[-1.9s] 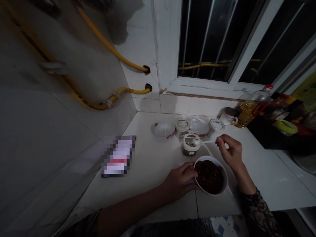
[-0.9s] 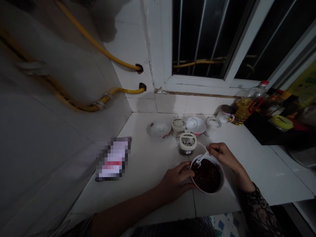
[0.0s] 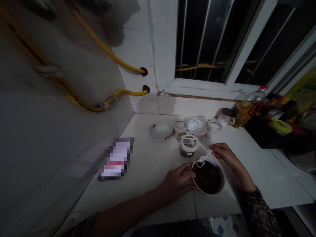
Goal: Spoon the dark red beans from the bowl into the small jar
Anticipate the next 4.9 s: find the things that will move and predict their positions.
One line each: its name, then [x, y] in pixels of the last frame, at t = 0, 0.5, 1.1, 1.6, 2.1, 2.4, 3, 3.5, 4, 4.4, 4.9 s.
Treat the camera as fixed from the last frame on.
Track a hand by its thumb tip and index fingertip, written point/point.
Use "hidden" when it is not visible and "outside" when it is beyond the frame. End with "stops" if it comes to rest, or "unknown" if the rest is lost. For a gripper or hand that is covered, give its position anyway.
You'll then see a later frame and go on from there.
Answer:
small white plastic spoon: [205, 158] [198, 144] [205, 163] [205, 161] [204, 161] [205, 159] [206, 158] [200, 142] [209, 155] [204, 159] [204, 159]
right hand: [209, 146]/[214, 154] [204, 143]/[204, 148] [206, 155]/[217, 160] [208, 150]/[217, 158] [206, 151]/[213, 159] [207, 150]/[214, 158] [209, 148]/[215, 154] [207, 140]/[207, 147] [217, 145]/[222, 155] [206, 153]/[213, 161] [208, 149]/[215, 158]

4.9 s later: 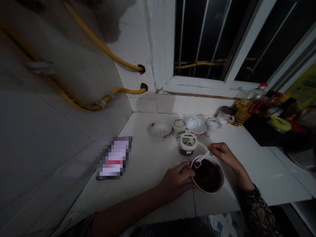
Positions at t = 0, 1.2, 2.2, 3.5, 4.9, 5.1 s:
small white plastic spoon: [203, 157] [205, 157] [208, 153] [204, 160] [205, 143] [202, 136]
right hand: [207, 147]/[214, 156] [208, 147]/[213, 154] [215, 143]/[222, 153] [206, 150]/[215, 157] [211, 137]/[215, 145] [212, 133]/[212, 142]

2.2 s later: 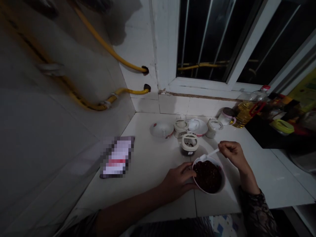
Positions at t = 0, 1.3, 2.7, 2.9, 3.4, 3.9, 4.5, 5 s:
small white plastic spoon: [210, 154] [205, 162] [207, 144] [204, 138] [210, 146] [205, 160] stops
right hand: [216, 145]/[223, 154] [207, 151]/[216, 159] [213, 138]/[216, 147] [214, 135]/[213, 144] [220, 140]/[222, 151] [207, 152]/[217, 159] [206, 151]/[215, 158] [208, 149]/[216, 156]

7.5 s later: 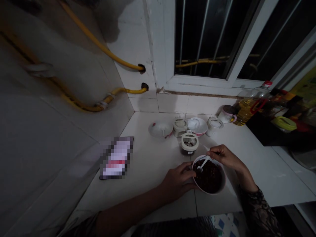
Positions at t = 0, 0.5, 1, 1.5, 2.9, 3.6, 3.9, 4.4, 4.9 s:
small white plastic spoon: [204, 163] [205, 162] [207, 160] [208, 157] [205, 144] [204, 160] [204, 160] [203, 161] [206, 159]
right hand: [207, 154]/[216, 160] [207, 152]/[215, 160] [211, 148]/[219, 157] [211, 146]/[220, 152] [215, 140]/[217, 150] [206, 152]/[215, 159] [206, 151]/[216, 158] [206, 151]/[216, 158] [210, 148]/[220, 154]

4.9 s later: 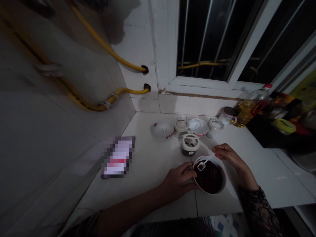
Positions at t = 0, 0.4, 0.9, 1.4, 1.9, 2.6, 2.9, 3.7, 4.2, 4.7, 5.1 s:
small white plastic spoon: [206, 160] [207, 159] [199, 144] [211, 160] [206, 164] [207, 162] [209, 161] [200, 140] [211, 146] [208, 162] [204, 161]
right hand: [211, 149]/[220, 155] [211, 148]/[220, 154] [207, 143]/[207, 149] [214, 152]/[227, 157] [209, 159]/[220, 163] [212, 156]/[221, 163] [214, 151]/[223, 159] [208, 140]/[210, 148] [221, 139]/[221, 147] [209, 151]/[214, 160] [207, 149]/[213, 158]

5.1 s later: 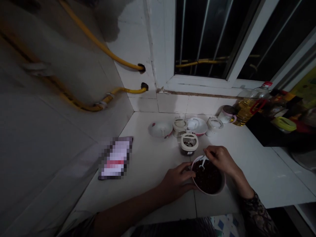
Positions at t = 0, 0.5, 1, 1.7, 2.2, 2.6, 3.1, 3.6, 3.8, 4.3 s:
small white plastic spoon: [203, 161] [205, 161] [208, 157] [205, 138] [202, 141] [206, 159] [205, 163] stops
right hand: [206, 149]/[212, 158] [207, 149]/[216, 157] [210, 145]/[219, 153] [214, 131]/[214, 141] [212, 138]/[211, 144] [209, 150]/[218, 157] [205, 154]/[213, 162] [205, 154]/[211, 163] [205, 155]/[211, 163] [205, 153]/[215, 160]

